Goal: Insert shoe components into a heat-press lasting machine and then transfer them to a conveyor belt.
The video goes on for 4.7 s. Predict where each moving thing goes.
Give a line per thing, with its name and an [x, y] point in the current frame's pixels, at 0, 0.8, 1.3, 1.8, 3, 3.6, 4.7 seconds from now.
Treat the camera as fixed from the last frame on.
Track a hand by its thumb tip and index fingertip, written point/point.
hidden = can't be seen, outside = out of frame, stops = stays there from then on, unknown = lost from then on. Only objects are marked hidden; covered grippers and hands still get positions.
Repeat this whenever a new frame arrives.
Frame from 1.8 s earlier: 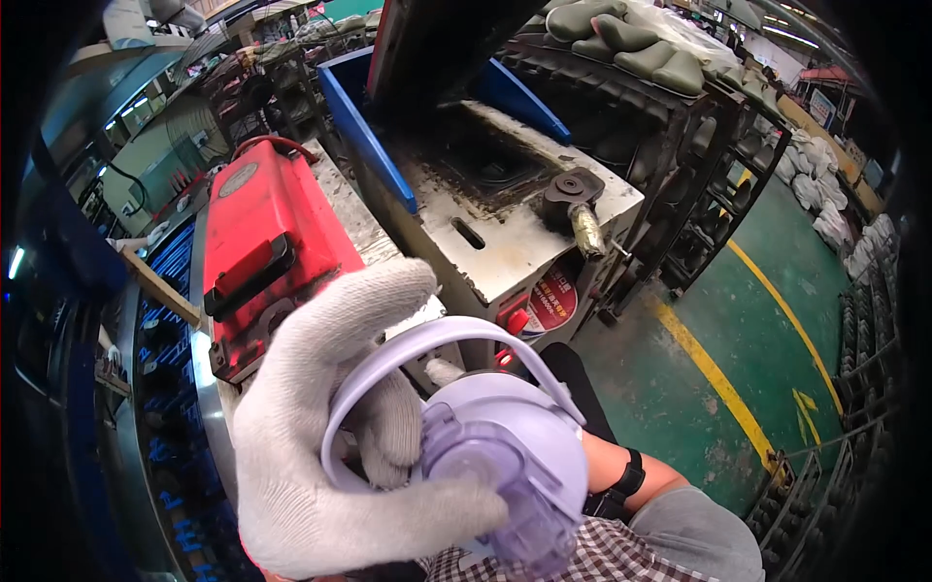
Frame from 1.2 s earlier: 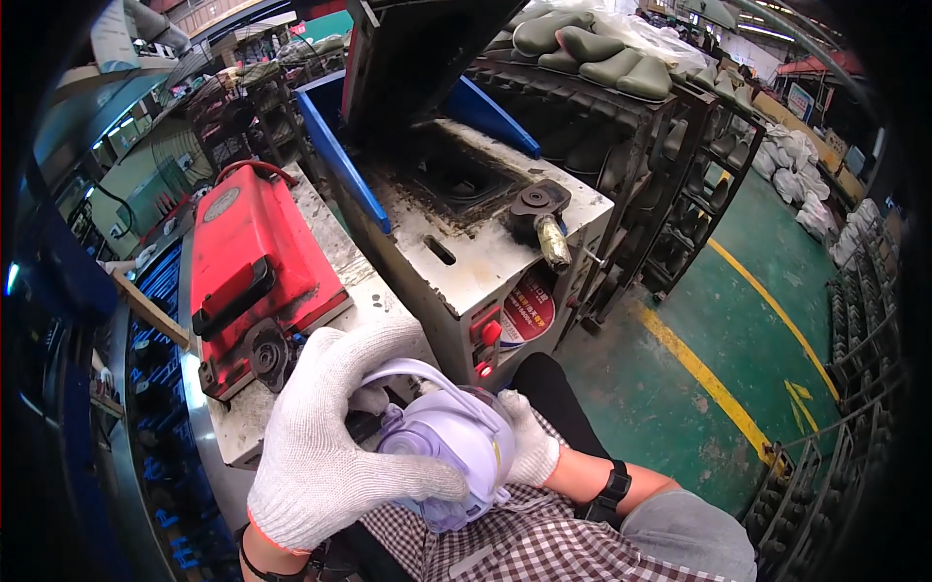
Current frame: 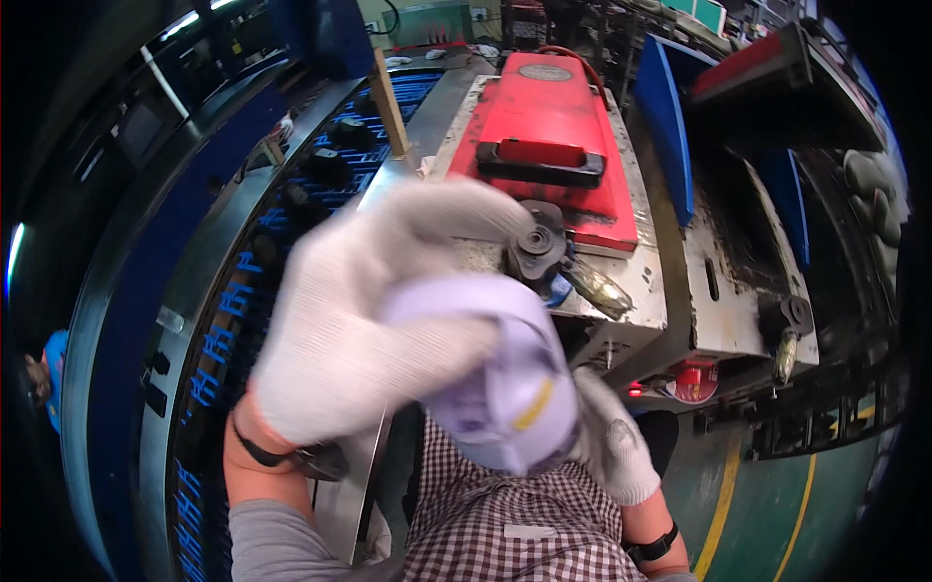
lilac water bottle: [488, 375] [422, 110] stops
red press lid with black handle: [542, 145] [542, 145] [542, 145] [541, 135] [543, 15] stops
cam latch with taped handle: [561, 262] [568, 274] [566, 282] [541, 261] [516, 268] stops
black shoe on a last: hidden hidden hidden hidden [526, 131] [293, 249] [247, 281]
black shoe on a last: hidden hidden hidden hidden hidden [187, 395] [236, 411]
left hand: [497, 328]/[483, 205] [416, 68]/[416, 62] [432, 83]/[435, 74] [552, 205]/[569, 178] [449, 113]/[442, 77] [275, 251]/[296, 240] [212, 375]/[222, 426]
right hand: [621, 417]/[578, 374] [611, 329]/[637, 313] [622, 332]/[631, 322] [568, 326]/[552, 297] [558, 118]/[552, 125] [545, 250]/[547, 187] [685, 286]/[684, 260]

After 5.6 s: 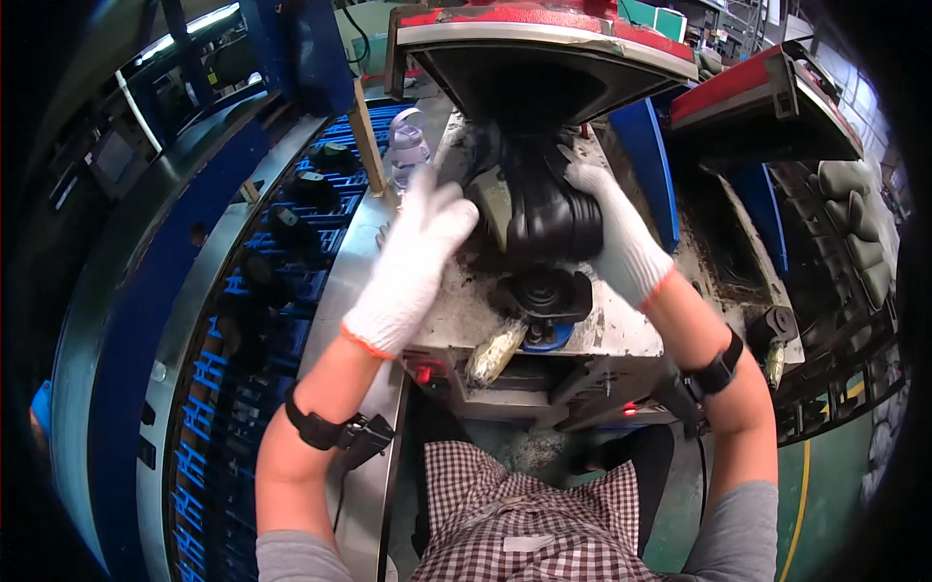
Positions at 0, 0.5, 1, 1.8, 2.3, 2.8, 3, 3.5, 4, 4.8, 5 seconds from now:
red press lid with black handle: [542, 58] [542, 58] [561, 68] [534, 174] stops
cam latch with taped handle: [524, 317] [524, 317] [524, 317] [537, 311] [565, 303] [560, 282] [565, 285] [567, 287] [560, 290] [555, 294] [572, 279]
black shoe on a last: [536, 204] [527, 185] [531, 178] hidden hidden hidden hidden hidden hidden hidden hidden
left hand: [464, 203]/[435, 174] [461, 33]/outside [574, 8]/outside [580, 232]/[547, 224] [582, 233]/[553, 222] [546, 294]/[545, 240] [394, 338]/[373, 307] [303, 411]/[287, 400] [296, 411]/[289, 408] [287, 414]/[282, 413] [240, 431]/[221, 432]
right hand: [565, 177]/[532, 180] [501, 191]/[530, 160] [602, 339]/[589, 311] [525, 347]/[495, 347] [663, 331]/[634, 316] [585, 308]/[583, 292] [596, 304]/[590, 289] [594, 311]/[594, 291] [585, 314]/[589, 287] [579, 316]/[582, 294] [600, 304]/[599, 286]

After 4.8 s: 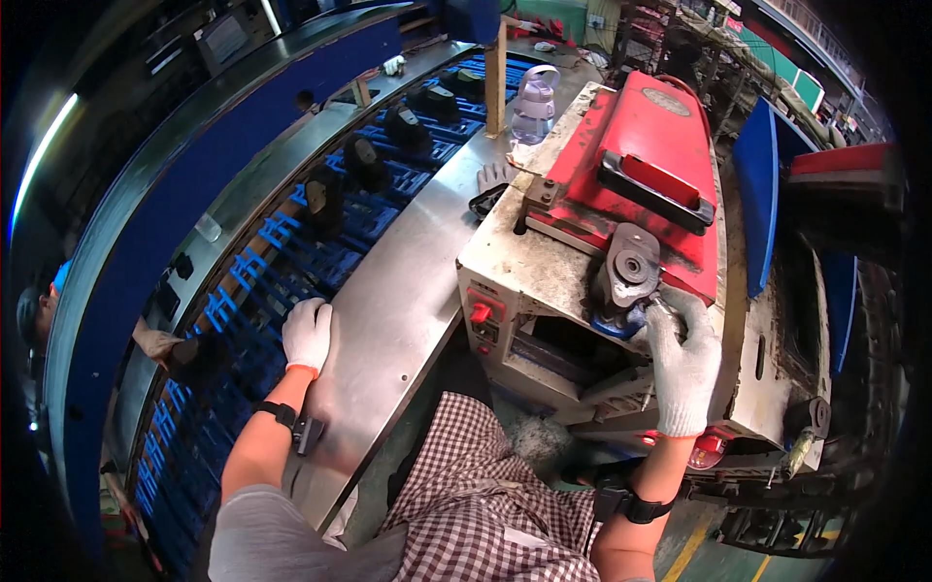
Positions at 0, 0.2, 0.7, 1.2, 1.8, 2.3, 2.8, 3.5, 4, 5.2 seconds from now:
red press lid with black handle: [845, 189] [845, 189] [845, 189] [845, 189] [845, 189] [886, 238] [884, 249] [821, 291] [815, 277] [815, 277]
cam latch with taped handle: [641, 284] [661, 278] [688, 288] [661, 303] stops
black shoe on a last: [200, 358] [200, 358] [221, 360] [284, 296] [831, 312] [811, 300] [824, 305] hidden hidden hidden
left hand: [325, 306]/[321, 304] [271, 307]/[252, 302] [202, 324]/[203, 333] [254, 335]/[254, 321] [857, 274]/[832, 171] unknown
right hand: [654, 315]/[665, 295] [677, 314]/[681, 296] [701, 323]/[701, 308] [646, 328]/[668, 295] [844, 349]/[839, 307] [797, 319]/[816, 296] [815, 333]/[828, 310] [796, 467]/[811, 446] [828, 359]/[840, 349] [821, 345]/[832, 349]

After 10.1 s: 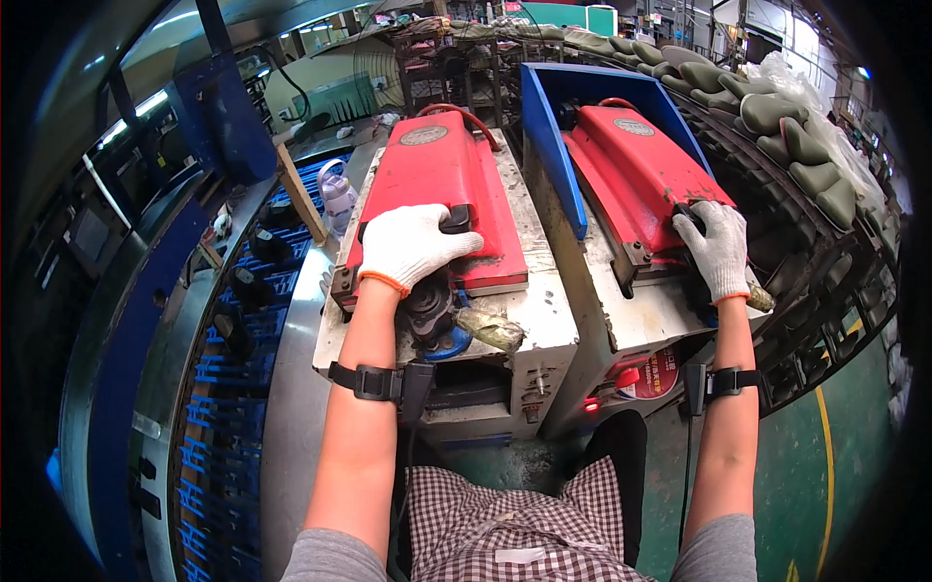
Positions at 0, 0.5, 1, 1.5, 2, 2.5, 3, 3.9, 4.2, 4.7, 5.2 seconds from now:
red press lid with black handle: [435, 191] [435, 191] [435, 191] [435, 191] [435, 191] [435, 191] [435, 191] [435, 193] [432, 175] [436, 79] [436, 79]
cam latch with taped handle: [454, 314] [454, 314] [454, 314] [454, 314] [454, 314] [454, 314] [454, 314] [415, 323] [405, 332] stops
black shoe on a last: hidden hidden hidden hidden hidden hidden hidden hidden hidden [423, 230] [395, 241]
left hand: [478, 242]/[441, 237] [478, 243]/[441, 236] [478, 243]/[442, 236] [478, 242]/[441, 236] [478, 242]/[441, 236] [479, 243]/[442, 237] [481, 242]/[445, 234] [448, 239]/[435, 223] [433, 146]/[428, 118] [371, 164]/[360, 101] [301, 263]/[340, 242]

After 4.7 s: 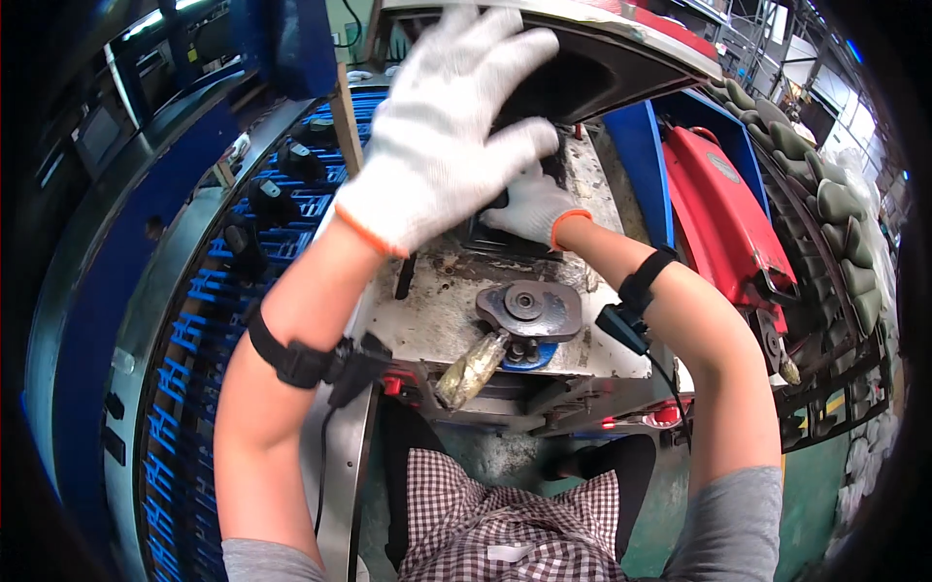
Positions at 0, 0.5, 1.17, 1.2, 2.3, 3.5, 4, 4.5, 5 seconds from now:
red press lid with black handle: [582, 55] [582, 55] [582, 55] [582, 55] [582, 55] [564, 51] [527, 61] [516, 170] [514, 166]
cam latch with taped handle: [504, 332] [504, 332] [504, 332] [504, 332] [504, 332] [504, 332] [504, 332] [504, 332] [537, 337]
black shoe on a last: [498, 204] [477, 211] [176, 327] [189, 320] [205, 335] hidden hidden hidden hidden
black shoe on a last: hidden [155, 513] [155, 513] [155, 513] [183, 449] [504, 188] [499, 189] hidden hidden
left hand: [520, 121]/[544, 39] [377, 219]/[434, 203] [216, 291]/[201, 291] [216, 299]/[197, 299] [186, 483]/[190, 463] outside outside [585, 206]/[541, 211] [565, 245]/[527, 240]
right hand: [487, 223]/[503, 164] [532, 206]/[495, 221] [645, 224]/[628, 189] [640, 226]/[622, 192] [525, 302]/[498, 268] [497, 181]/[517, 151] [507, 187]/[512, 159] [537, 403]/[498, 395] [560, 358]/[513, 356]

